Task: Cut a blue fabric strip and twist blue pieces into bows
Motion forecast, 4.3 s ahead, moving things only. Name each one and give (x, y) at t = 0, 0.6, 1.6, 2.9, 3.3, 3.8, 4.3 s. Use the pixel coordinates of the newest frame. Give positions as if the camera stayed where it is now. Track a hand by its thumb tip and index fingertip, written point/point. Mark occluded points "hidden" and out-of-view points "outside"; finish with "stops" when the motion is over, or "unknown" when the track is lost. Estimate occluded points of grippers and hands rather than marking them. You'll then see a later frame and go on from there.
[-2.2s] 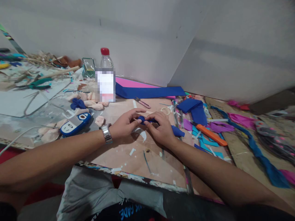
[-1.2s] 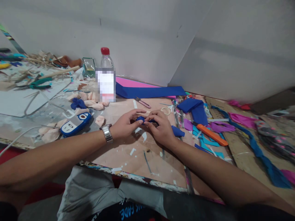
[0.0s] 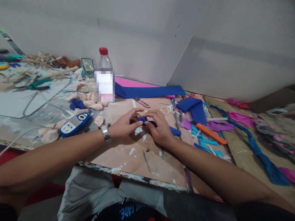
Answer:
twisted blue fabric strip: (148, 122) (148, 120) (147, 121) (149, 123) (148, 122) (143, 121) (145, 127)
left hand: (146, 123)/(146, 112) (145, 118)/(139, 122) (141, 115)/(140, 111) (145, 121)/(144, 119) (144, 123)/(145, 118) (139, 121)/(145, 118) (144, 131)/(148, 124)
right hand: (145, 121)/(142, 117) (148, 119)/(146, 116) (142, 122)/(143, 117) (144, 121)/(146, 122) (144, 120)/(146, 119) (145, 119)/(145, 119) (147, 123)/(148, 124)

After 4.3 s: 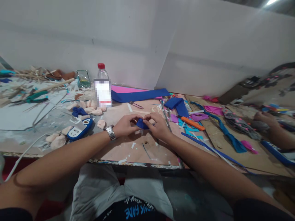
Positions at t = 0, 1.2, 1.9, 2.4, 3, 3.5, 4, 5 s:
left hand: (142, 127)/(144, 121) (142, 122)/(142, 119) (143, 122)/(141, 119) (142, 121)/(142, 118) (143, 123)/(143, 121) (142, 122)/(143, 120) (143, 126)/(144, 123) (144, 128)/(143, 123)
right hand: (143, 120)/(144, 121) (144, 120)/(144, 120) (144, 121)/(144, 121) (144, 120)/(143, 119) (143, 122)/(138, 118) (143, 122)/(140, 119) (142, 125)/(139, 123) (142, 127)/(137, 122)

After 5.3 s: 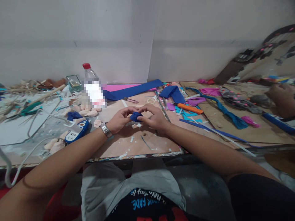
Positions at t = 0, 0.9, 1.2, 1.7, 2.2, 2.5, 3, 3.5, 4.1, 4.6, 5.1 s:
twisted blue fabric strip: (136, 117) (140, 122) (140, 124) (139, 123) (138, 124) (138, 125) (139, 122) (142, 116) (142, 116) (142, 116) (142, 120)
left hand: (138, 118)/(138, 114) (137, 115)/(137, 114) (139, 116)/(138, 114) (139, 116)/(141, 115) (139, 120)/(143, 118) (139, 121)/(144, 119) (138, 122)/(143, 110) (139, 114)/(135, 116) (140, 116)/(135, 120) (139, 115)/(135, 120) (138, 121)/(138, 122)
right hand: (137, 118)/(138, 114) (139, 116)/(141, 117) (139, 117)/(140, 118) (138, 118)/(140, 118) (137, 122)/(135, 119) (138, 124)/(135, 122) (137, 119)/(133, 115) (139, 116)/(136, 114) (137, 119)/(136, 115) (139, 118)/(140, 118) (139, 123)/(133, 119)

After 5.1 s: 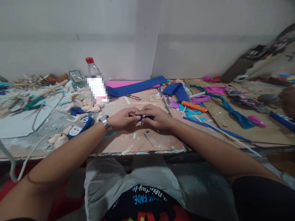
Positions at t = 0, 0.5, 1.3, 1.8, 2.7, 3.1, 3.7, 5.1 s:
twisted blue fabric strip: (146, 117) (145, 111) (145, 112) (144, 110) (140, 109) stops
left hand: (142, 118)/(142, 119) (141, 113)/(139, 109) (142, 113)/(140, 111) (143, 113)/(139, 111) (141, 110)/(138, 106) (141, 109)/(138, 106) (142, 111)/(142, 108) (140, 110)/(141, 105)
right hand: (142, 120)/(136, 115) (142, 114)/(142, 110) (141, 117)/(144, 112) (140, 116)/(142, 111) (143, 111)/(144, 111) stops

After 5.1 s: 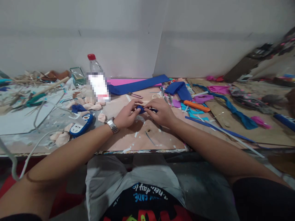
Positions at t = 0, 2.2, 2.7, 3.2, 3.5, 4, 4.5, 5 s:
right hand: (144, 110)/(144, 110) (142, 114)/(140, 110) (145, 107)/(146, 104) (145, 108)/(146, 105) (144, 112)/(142, 108) (143, 111)/(143, 108) (143, 111)/(142, 106) (144, 109)/(145, 109)

